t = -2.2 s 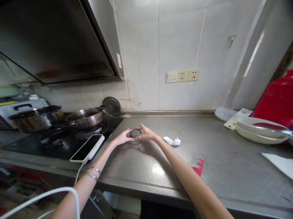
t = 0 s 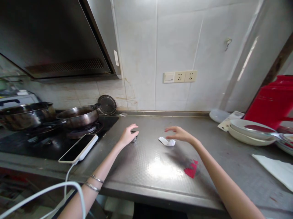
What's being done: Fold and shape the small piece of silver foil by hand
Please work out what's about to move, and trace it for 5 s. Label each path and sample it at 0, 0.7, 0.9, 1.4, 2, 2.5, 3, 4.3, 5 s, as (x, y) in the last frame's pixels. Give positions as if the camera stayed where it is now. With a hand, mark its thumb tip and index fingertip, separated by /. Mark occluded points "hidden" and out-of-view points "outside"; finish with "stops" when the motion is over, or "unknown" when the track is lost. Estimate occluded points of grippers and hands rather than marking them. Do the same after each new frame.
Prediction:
small faceted glass bowl: (134, 138) (134, 138) (134, 138) (134, 138) (132, 136) (131, 136) (132, 136) (173, 138) (172, 138)
small folded white tissue: (167, 142) (165, 138) (157, 139) (131, 145) (135, 141) (133, 141) (133, 141) (172, 143) (172, 144)
left hand: (138, 132)/(139, 128) (163, 143)/(162, 142) (156, 142)/(154, 144) (128, 147)/(125, 150) (132, 145)/(130, 135) (130, 144)/(132, 135) (129, 143)/(132, 135) (169, 144)/(172, 138) (168, 145)/(171, 139)
right hand: (166, 137)/(164, 133) (168, 136)/(167, 137) (163, 137)/(164, 139) (138, 140)/(139, 142) (135, 146)/(137, 130) (134, 142)/(132, 133) (135, 143)/(133, 132) (177, 146)/(173, 134) (176, 146)/(172, 134)

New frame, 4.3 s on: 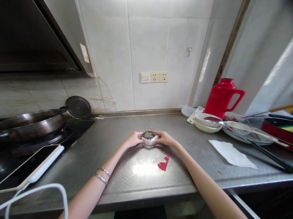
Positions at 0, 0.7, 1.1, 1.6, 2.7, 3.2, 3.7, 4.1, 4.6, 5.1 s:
small folded white tissue: (149, 142) (149, 142) (148, 143) (148, 143) (153, 128) (150, 131) (150, 129) (147, 133) (148, 138) (147, 139)
left hand: (146, 143)/(149, 136) (145, 144)/(148, 138) (145, 144)/(148, 138) (145, 144)/(148, 137) (148, 135)/(144, 124) (150, 133)/(150, 131) (147, 133)/(146, 130) (152, 145)/(143, 127) (151, 145)/(146, 131) (151, 144)/(147, 131)
right hand: (153, 143)/(149, 132) (152, 144)/(149, 133) (152, 145)/(149, 133) (152, 145)/(150, 133) (156, 132)/(156, 131) (153, 133)/(154, 133) (152, 129)/(152, 130) (151, 134)/(148, 135) (156, 143)/(150, 143) (154, 143)/(147, 139)

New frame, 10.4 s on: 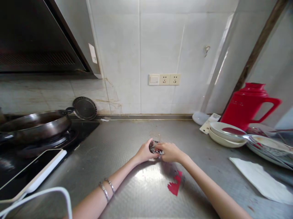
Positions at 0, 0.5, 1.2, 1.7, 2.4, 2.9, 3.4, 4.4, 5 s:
small faceted glass bowl: (154, 148) (154, 147) (154, 147) (154, 147) (155, 147) (154, 147) (155, 147) (150, 141) (148, 140)
small folded white tissue: (156, 150) (157, 150) (160, 151) (160, 155) (160, 153) (160, 153) (160, 150) (154, 142) (150, 144)
left hand: (159, 156)/(155, 140) (159, 156)/(155, 140) (159, 156)/(154, 139) (158, 156)/(154, 140) (159, 155)/(154, 139) (158, 155)/(153, 138) (159, 155)/(153, 138) (145, 131)/(151, 137) (145, 132)/(150, 136)
right hand: (162, 155)/(156, 153) (160, 157)/(154, 155) (167, 152)/(160, 151) (162, 157)/(155, 155) (162, 153)/(159, 154) (164, 153)/(159, 153) (165, 149)/(160, 152) (157, 146)/(156, 147) (158, 147)/(152, 148)

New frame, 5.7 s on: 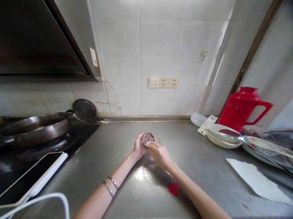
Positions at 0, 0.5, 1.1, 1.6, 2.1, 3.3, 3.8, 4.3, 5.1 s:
right hand: (148, 149)/(148, 150) (153, 152)/(152, 153) (147, 153)/(144, 153) (152, 150)/(149, 151) (156, 151)/(150, 150) (153, 152)/(152, 153) (148, 156)/(144, 157) (152, 152)/(147, 152) (153, 154)/(145, 148)

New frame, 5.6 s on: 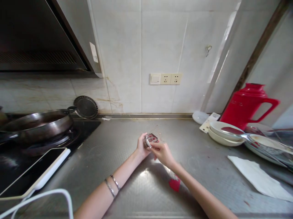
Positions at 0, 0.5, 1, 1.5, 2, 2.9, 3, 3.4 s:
small faceted glass bowl: (151, 142) (150, 141) (152, 145) (153, 147) (153, 148) (152, 148) (152, 149) (150, 147)
small folded white tissue: (148, 143) (156, 134) (155, 132) (153, 139) stops
left hand: (147, 133)/(152, 137) (143, 132)/(153, 137) (143, 135)/(156, 141) (145, 137)/(157, 143) (145, 137)/(157, 142) (145, 138)/(156, 144) (145, 138)/(156, 145) (143, 137)/(155, 143)
right hand: (149, 148)/(146, 151) (159, 135)/(156, 136) (157, 134)/(154, 135) (158, 140)/(151, 140) stops

